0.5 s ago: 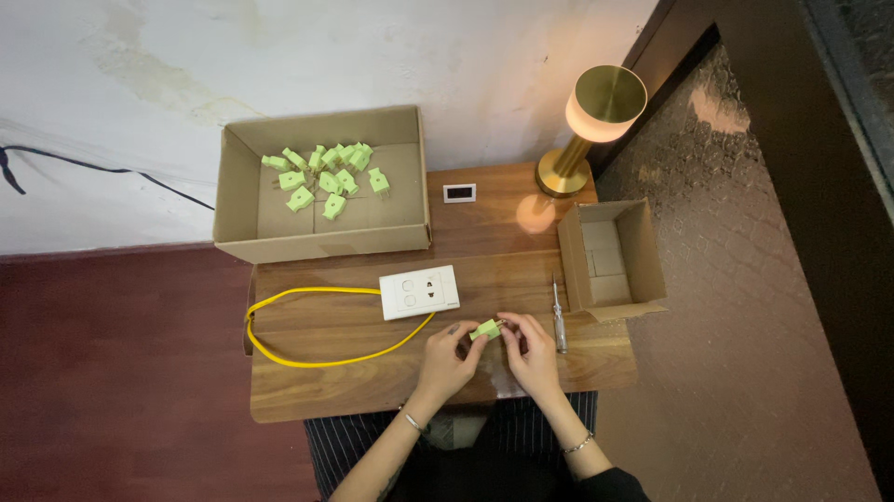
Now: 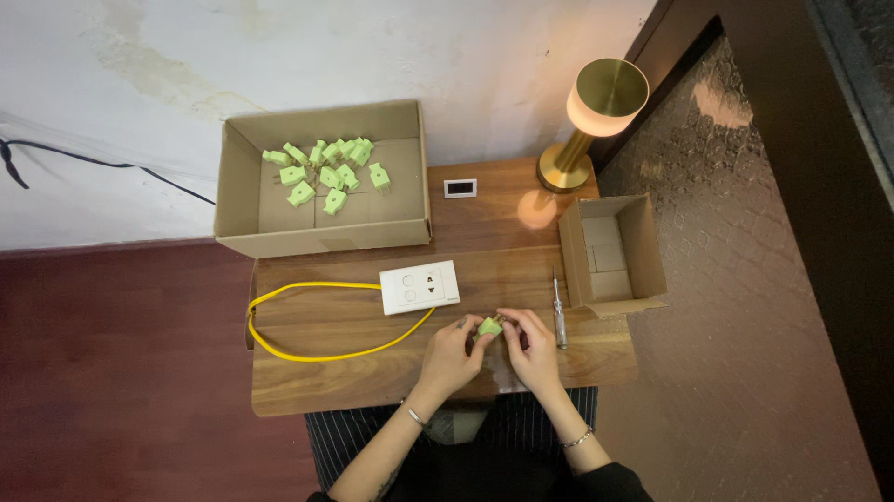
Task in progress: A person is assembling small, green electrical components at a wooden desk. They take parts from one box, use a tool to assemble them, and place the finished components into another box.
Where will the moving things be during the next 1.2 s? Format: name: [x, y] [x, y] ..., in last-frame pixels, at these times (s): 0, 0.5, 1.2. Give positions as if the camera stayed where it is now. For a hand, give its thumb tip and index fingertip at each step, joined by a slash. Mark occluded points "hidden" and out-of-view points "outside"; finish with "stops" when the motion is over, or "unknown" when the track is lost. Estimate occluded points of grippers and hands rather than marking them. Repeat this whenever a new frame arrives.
small green electrical plug: [489, 328] [487, 327] [600, 278]
left hand: [491, 337]/[486, 328] [491, 334]/[484, 328] [595, 292]/[610, 267]

